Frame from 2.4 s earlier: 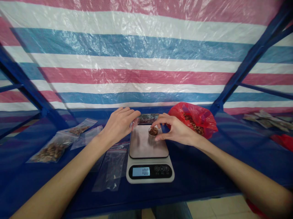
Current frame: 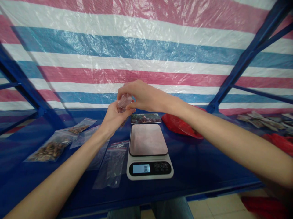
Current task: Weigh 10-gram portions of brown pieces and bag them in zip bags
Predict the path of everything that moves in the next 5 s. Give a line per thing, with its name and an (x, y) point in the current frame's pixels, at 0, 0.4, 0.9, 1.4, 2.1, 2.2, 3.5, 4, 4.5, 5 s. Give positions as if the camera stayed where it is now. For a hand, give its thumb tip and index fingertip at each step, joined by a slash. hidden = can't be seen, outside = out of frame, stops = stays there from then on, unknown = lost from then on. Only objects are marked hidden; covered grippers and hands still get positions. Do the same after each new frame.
small clear plastic cup: (127, 100) (152, 98) (174, 134) stops
small clear zip bag: (122, 109) (125, 114) (126, 115) (131, 119) (146, 121) (145, 122) (149, 130) (156, 139) (155, 137) (151, 132)
portion of brown pieces: (122, 108) (125, 117) (125, 119) (129, 127) (147, 125) (146, 126) (149, 136) (158, 143) (156, 142) (151, 138)
left hand: (137, 109)/(132, 107) (131, 104)/(125, 100) (133, 102)/(131, 105) (139, 107)/(131, 106) (151, 116)/(143, 113) (149, 115)/(140, 114) (148, 117)/(149, 123) (155, 133)/(156, 137) (155, 129)/(155, 136) (148, 119)/(149, 129)
right hand: (129, 104)/(121, 104) (146, 99)/(144, 95) (174, 138)/(180, 140) (163, 116)/(164, 123) (147, 131)/(148, 135) (148, 130)/(150, 137) (157, 118)/(160, 126) (157, 132)/(160, 140) (156, 128)/(160, 137) (158, 117)/(165, 129)

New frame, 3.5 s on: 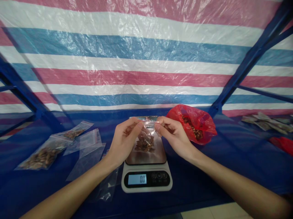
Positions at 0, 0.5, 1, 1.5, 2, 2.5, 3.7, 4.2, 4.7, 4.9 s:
small clear zip bag: (146, 137) (153, 148) (152, 145) (148, 139) (149, 144) (129, 119) (147, 146) (153, 135) (108, 114) (84, 118)
portion of brown pieces: (145, 144) (154, 156) (153, 156) (147, 149) (149, 153) (131, 125) (147, 158) (152, 145) (109, 119) (82, 124)
left hand: (144, 123)/(146, 129) (152, 141)/(153, 146) (152, 136)/(152, 144) (145, 125)/(146, 136) (151, 131)/(150, 141) (123, 105)/(125, 114) (157, 136)/(152, 143) (147, 124)/(142, 133) (107, 96)/(105, 101) (90, 98)/(87, 104)
right hand: (155, 124)/(158, 132) (154, 140)/(157, 149) (153, 135)/(157, 145) (155, 124)/(163, 136) (153, 133)/(164, 139) (175, 108)/(169, 122) (157, 149)/(160, 158) (157, 123)/(161, 135) (186, 99)/(178, 110) (182, 102)/(175, 115)

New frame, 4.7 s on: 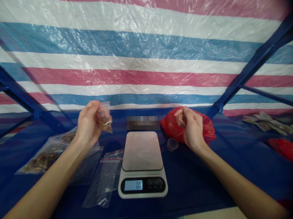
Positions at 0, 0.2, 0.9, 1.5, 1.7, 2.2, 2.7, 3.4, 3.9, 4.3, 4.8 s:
small clear plastic cup: (172, 145) (172, 145) (172, 145) (172, 145) (172, 145) (165, 139) stops
small clear zip bag: (104, 118) (80, 122) (79, 141) (66, 141) (61, 142) stops
portion of brown pieces: (105, 125) (77, 131) (69, 137) (62, 142) (59, 144) stops
left hand: (102, 101)/(100, 107) (84, 104)/(82, 109) (91, 146)/(96, 137) (104, 135)/(102, 139) (116, 120)/(116, 123) (115, 126)/(117, 125) (118, 128)/(119, 126) stops
right hand: (185, 105)/(177, 116) (181, 109)/(173, 121) (169, 116)/(169, 127) (168, 143)/(166, 139) (169, 143)/(169, 143) (161, 135)/(159, 135) unknown

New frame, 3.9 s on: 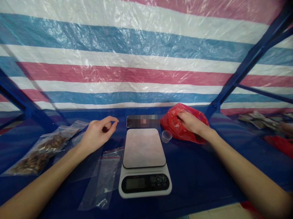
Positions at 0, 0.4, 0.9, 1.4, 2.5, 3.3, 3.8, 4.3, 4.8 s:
handful of brown pieces: hidden hidden hidden (185, 114) (179, 126) (175, 131) (171, 132) (164, 135) (164, 135)
right hand: (178, 118)/(176, 120) (180, 117)/(178, 120) (180, 116)/(180, 120) (182, 115)/(183, 119) (169, 133)/(166, 133) (169, 134)/(168, 138) (166, 134)/(165, 137) (169, 130)/(167, 133) (172, 139)/(170, 139)

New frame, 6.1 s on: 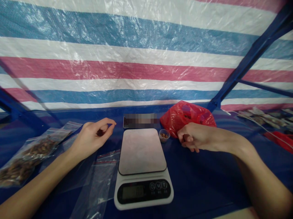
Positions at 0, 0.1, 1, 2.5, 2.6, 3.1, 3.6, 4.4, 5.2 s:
right hand: (190, 146)/(191, 148) (186, 144)/(190, 145) (188, 111)/(190, 114) (184, 115)/(183, 116) (184, 115)/(182, 115) (183, 116)/(182, 115) (192, 112)/(191, 110) (167, 133)/(165, 131) (165, 135)/(164, 137)

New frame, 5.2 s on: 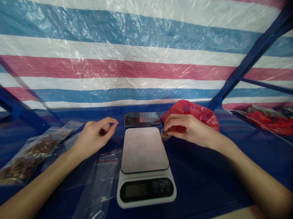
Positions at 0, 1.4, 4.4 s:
right hand: (167, 134)/(166, 135) (193, 105)/(189, 107) (183, 124)/(185, 125)

